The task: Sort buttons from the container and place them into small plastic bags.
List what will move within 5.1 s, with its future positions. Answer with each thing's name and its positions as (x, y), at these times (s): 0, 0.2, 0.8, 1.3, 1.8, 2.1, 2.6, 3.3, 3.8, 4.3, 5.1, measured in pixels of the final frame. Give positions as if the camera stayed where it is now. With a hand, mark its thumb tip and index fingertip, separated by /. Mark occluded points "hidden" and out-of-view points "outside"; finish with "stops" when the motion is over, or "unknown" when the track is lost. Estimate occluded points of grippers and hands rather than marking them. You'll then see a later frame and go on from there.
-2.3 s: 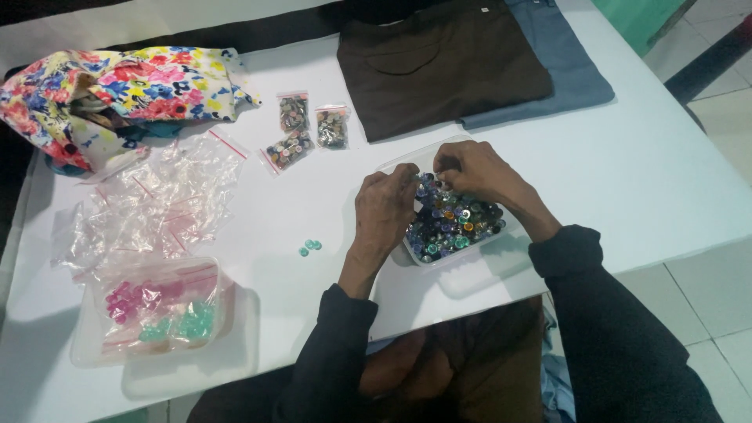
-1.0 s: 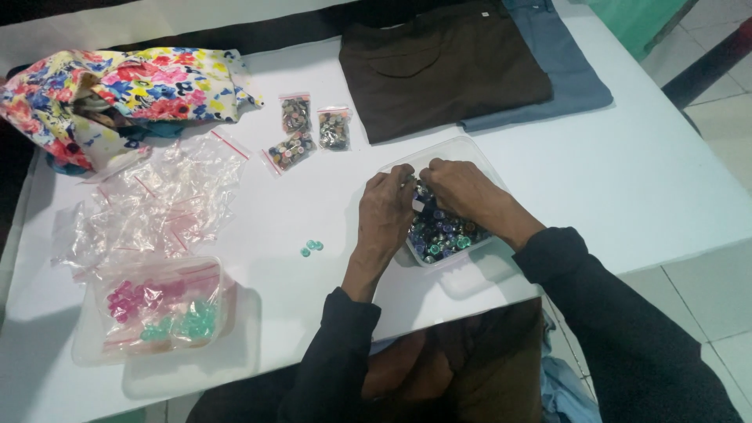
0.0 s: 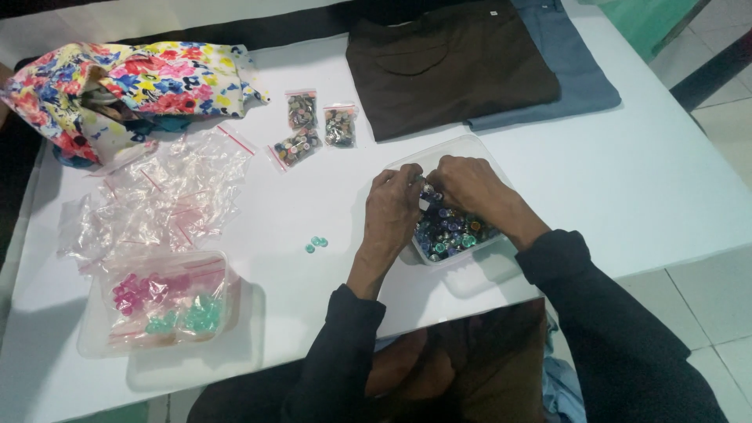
teal button: hidden hidden (438, 177) (392, 215) (347, 253) (347, 252) (345, 251) (341, 254) (339, 242) stops
left hand: (418, 185)/(421, 175) (417, 184)/(420, 176) (430, 186)/(429, 176) (386, 243)/(383, 235) (317, 266)/(313, 257) (318, 264)/(318, 257) (320, 260)/(313, 251) (324, 265)/(323, 260) (402, 228)/(409, 223) (452, 173)/(459, 157) (463, 174)/(465, 157)
right hand: (441, 182)/(434, 187) (442, 177)/(435, 177) (440, 172)/(432, 182) (384, 245)/(378, 235) (334, 255)/(331, 248) (332, 261)/(322, 253) (333, 255)/(325, 243) (333, 258)/(340, 252) (458, 195)/(461, 195) (477, 172)/(471, 174) (483, 163)/(471, 152)

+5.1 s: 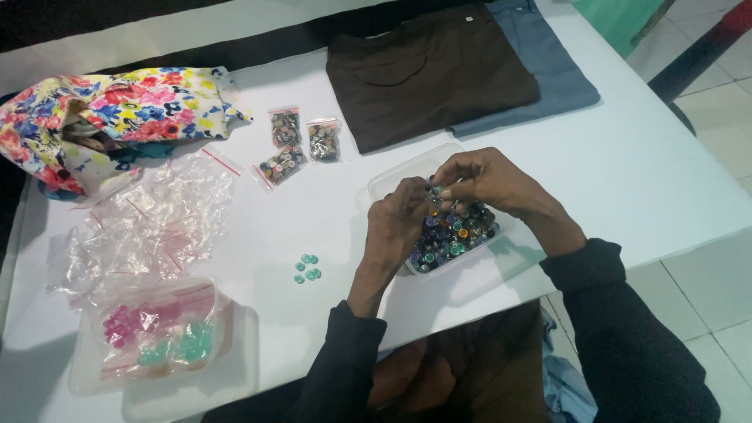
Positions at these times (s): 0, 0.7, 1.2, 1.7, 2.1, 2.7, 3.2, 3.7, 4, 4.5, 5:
small bunch of teal buttons: (436, 193) (385, 228) (292, 285) (279, 291) stops
small clear zip bag: hidden hidden hidden hidden hidden hidden (166, 236) (221, 272) (262, 317) (275, 351) (271, 352)
left hand: (426, 204)/(426, 186) (383, 240)/(385, 239) (288, 294)/(283, 287) (277, 303)/(257, 284) (273, 311)/(255, 290) (238, 305)/(234, 290) (238, 310)/(226, 297) (240, 308)/(231, 287) (268, 319)/(262, 315) (276, 343)/(273, 343) (281, 354)/(272, 342)
right hand: (445, 193)/(433, 181) (397, 240)/(390, 229) (305, 292)/(302, 282) (296, 300)/(294, 271) (289, 300)/(286, 272) (161, 264)/(153, 243) (186, 234)/(162, 222) (248, 266)/(246, 257) (285, 320)/(285, 308) (296, 341)/(288, 332) (293, 349)/(298, 337)

